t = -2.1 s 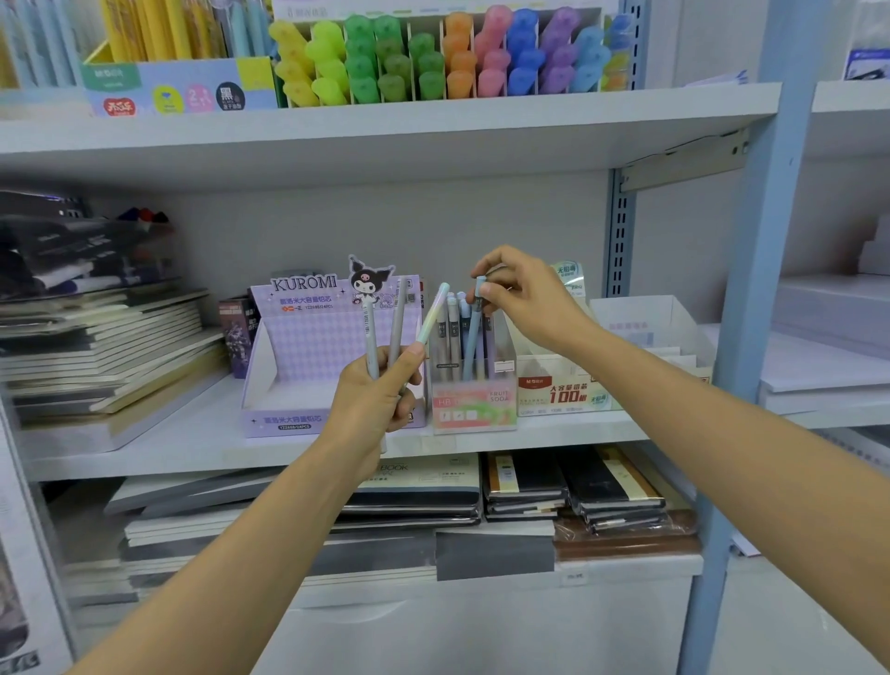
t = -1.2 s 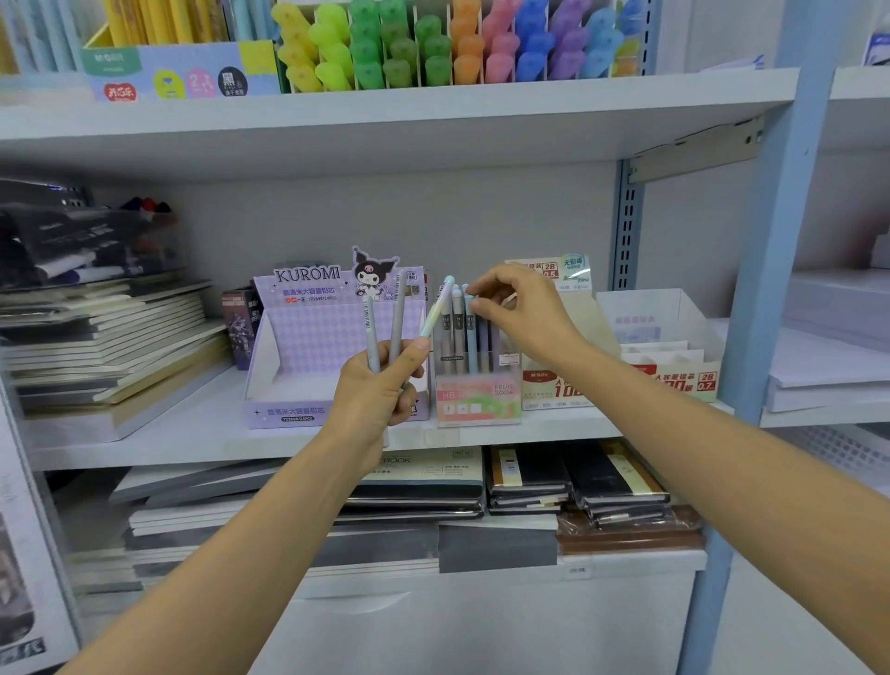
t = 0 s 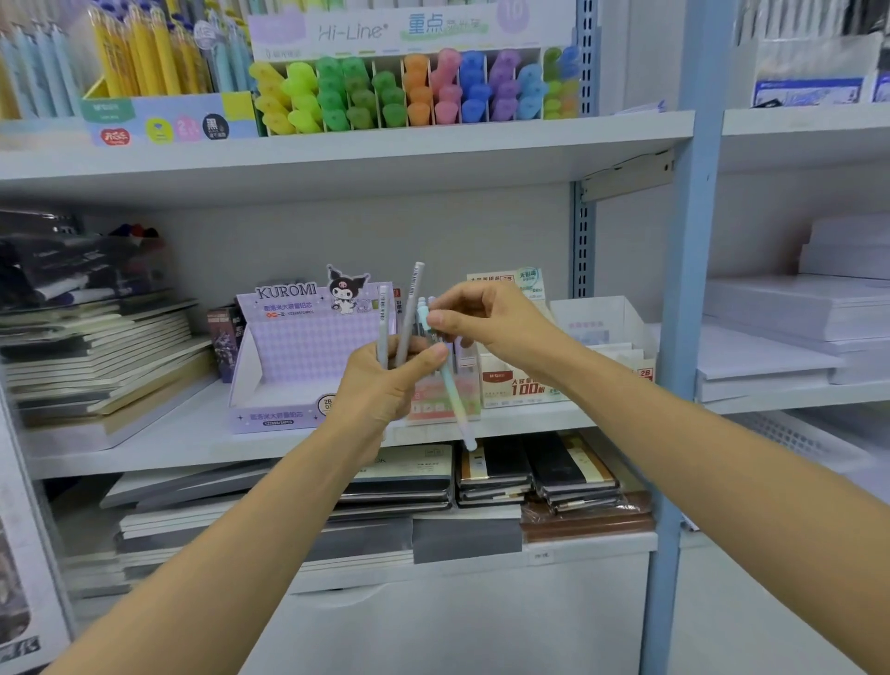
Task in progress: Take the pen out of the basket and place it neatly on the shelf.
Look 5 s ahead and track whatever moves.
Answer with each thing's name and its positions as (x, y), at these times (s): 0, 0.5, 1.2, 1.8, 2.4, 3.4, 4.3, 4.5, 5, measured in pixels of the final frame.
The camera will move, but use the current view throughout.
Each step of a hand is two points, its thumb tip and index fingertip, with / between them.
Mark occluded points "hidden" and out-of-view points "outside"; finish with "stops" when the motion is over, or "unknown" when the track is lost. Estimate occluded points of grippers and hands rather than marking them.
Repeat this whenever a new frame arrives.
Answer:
mint gradient pen: (451, 383) (442, 350) (452, 337) (440, 345) stops
gray pen: (407, 319) (411, 302) (397, 326) (410, 336) (425, 349) (478, 311) hidden hidden hidden
gray pen with white cap: (382, 345) (380, 335) (363, 350) (359, 359) (360, 350) (389, 329) (405, 349) (413, 357) (389, 353)
left hand: (439, 343)/(432, 352) (421, 318)/(428, 337) (386, 338)/(407, 346) (399, 358)/(403, 355) (414, 337)/(413, 334) (389, 336)/(414, 337) (398, 368)/(409, 358) (408, 367)/(412, 358) (389, 339)/(391, 338)
right hand: (429, 316)/(424, 315) (460, 278)/(455, 275) (454, 289)/(454, 288) (445, 287)/(442, 275) (453, 360)/(447, 367) (489, 276)/(495, 275) (451, 290)/(447, 275) (435, 314)/(429, 299) (438, 387)/(431, 397)

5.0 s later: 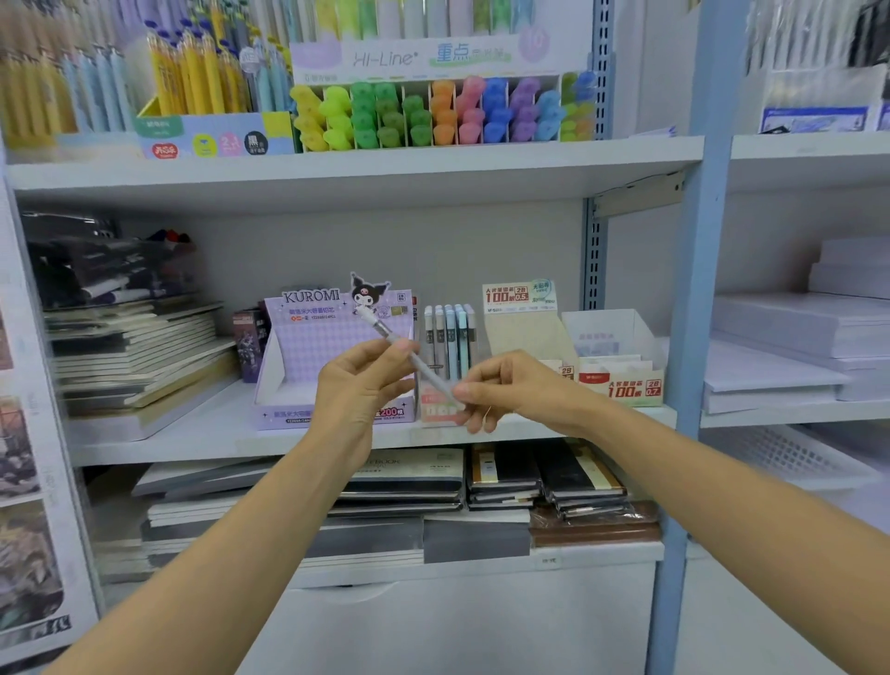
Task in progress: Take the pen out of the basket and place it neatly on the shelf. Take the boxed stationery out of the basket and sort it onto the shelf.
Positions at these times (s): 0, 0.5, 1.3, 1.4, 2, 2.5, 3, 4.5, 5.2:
gray pen with white cap: (410, 356) (444, 381) (440, 341) (433, 339) (423, 353) stops
left hand: (413, 342)/(413, 342) (450, 365)/(440, 367) (424, 428)/(416, 353) (424, 429)/(416, 353) (400, 503)/(412, 479) outside outside outside outside
right hand: (456, 390)/(449, 399) (434, 330)/(423, 325) (446, 307)/(440, 313) (434, 312)/(428, 304) (424, 434)/(421, 432) outside outside outside outside

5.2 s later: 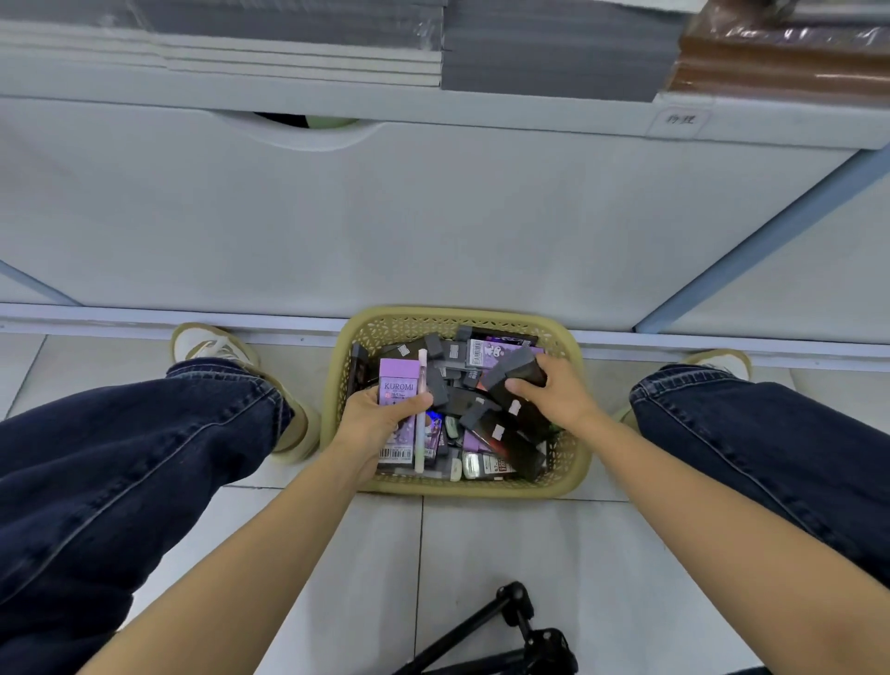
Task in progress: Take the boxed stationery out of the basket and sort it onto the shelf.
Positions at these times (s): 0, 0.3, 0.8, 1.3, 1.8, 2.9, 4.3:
pink gradient pen: (420, 411) (430, 386) (359, 297) hidden hidden hidden hidden
purple Kuromi box: (398, 411) (401, 403) (276, 348) hidden hidden hidden hidden
black box with purple artwork: (520, 387) (502, 357) (490, 253) hidden hidden hidden hidden
black box with orange artwork: (509, 404) (468, 367) (404, 278) hidden hidden hidden hidden
left hand: (431, 400)/(424, 392) (440, 374)/(436, 361) (386, 269)/(358, 267) unknown
right hand: (507, 381)/(511, 377) (478, 333)/(477, 328) (485, 199)/(454, 175) unknown

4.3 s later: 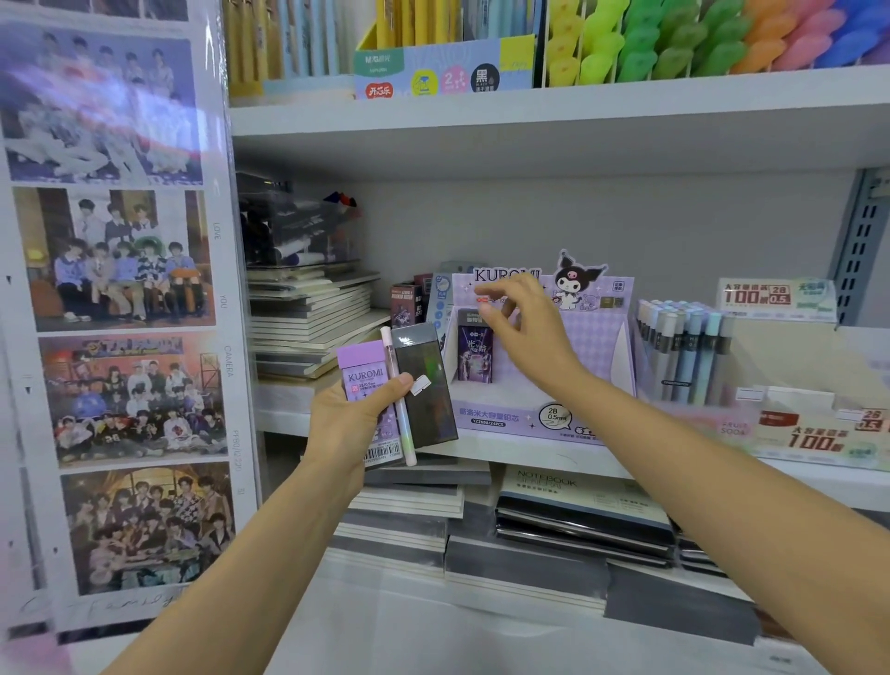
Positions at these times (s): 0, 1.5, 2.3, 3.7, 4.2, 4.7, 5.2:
pink gradient pen: (398, 395) (452, 416) (449, 411) (462, 410) (462, 411) (551, 389) (759, 309)
purple Kuromi box: (371, 402) (426, 416) (422, 413) (526, 344) (513, 352) stops
black box with orange artwork: (424, 385) (491, 342) (475, 348) stops
left hand: (409, 377)/(399, 371) (464, 399)/(459, 390) (459, 397)/(457, 390) (473, 390)/(476, 398) (476, 395)/(477, 397) (571, 376)/(561, 370) (683, 445)/(681, 360)
right hand: (483, 304)/(476, 287) (497, 328)/(491, 308) (484, 334)/(483, 306) (533, 307)/(526, 303) (527, 329)/(515, 311) (571, 340)/(561, 328) (814, 263)/(800, 262)

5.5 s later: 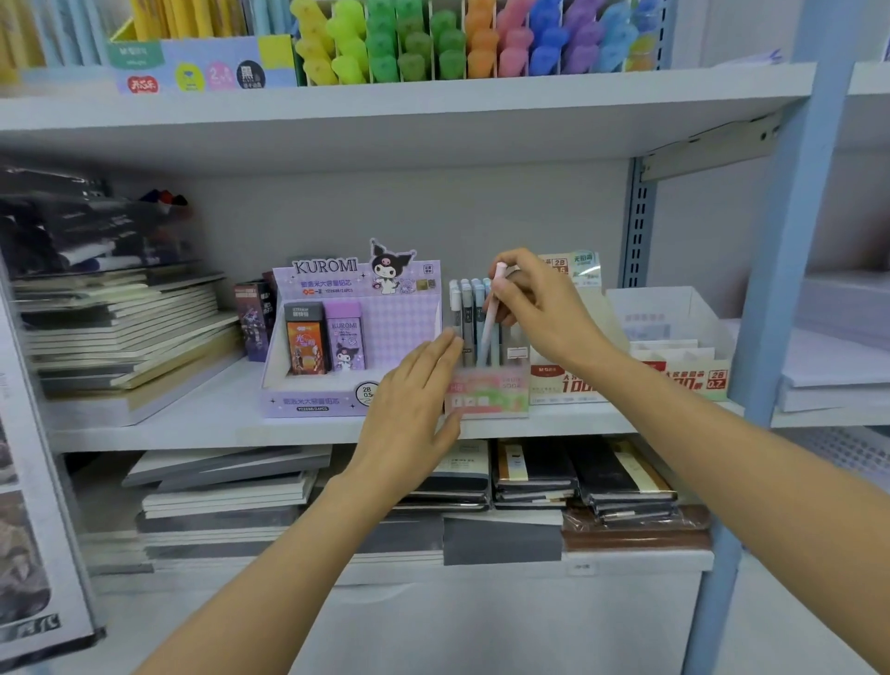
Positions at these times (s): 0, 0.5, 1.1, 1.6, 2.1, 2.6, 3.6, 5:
pink gradient pen: (489, 317) (477, 317) (469, 323) stops
left hand: (460, 405)/(459, 334) (458, 407)/(458, 332) (423, 570)/(430, 555) outside outside outside outside outside
right hand: (498, 276)/(492, 277) (477, 289)/(473, 273) (452, 485)/(440, 493) outside outside outside outside outside

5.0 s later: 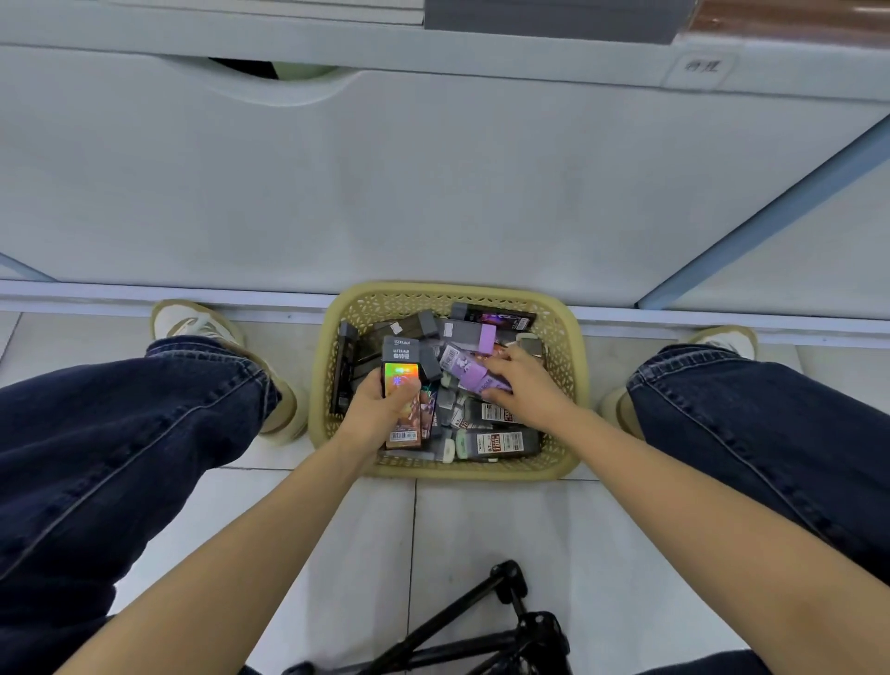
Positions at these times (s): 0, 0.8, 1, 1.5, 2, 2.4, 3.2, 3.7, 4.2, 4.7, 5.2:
purple Kuromi box: (473, 370) (521, 326) (533, 260) (493, 163) hidden hidden hidden hidden hidden hidden hidden
purple Kuromi box: hidden (461, 388) (457, 377) (422, 601) hidden hidden hidden hidden hidden hidden hidden
bunch of black boxes with holographic artwork: (402, 395) (378, 369) (371, 363) (352, 317) hidden hidden hidden hidden hidden hidden hidden
left hand: (417, 379)/(413, 373) (412, 367)/(398, 339) (402, 348)/(396, 328) (416, 294)/(417, 275) unknown
right hand: (480, 393)/(476, 369) (497, 312)/(484, 296) (516, 241)/(503, 230) (453, 109)/(430, 93) unknown

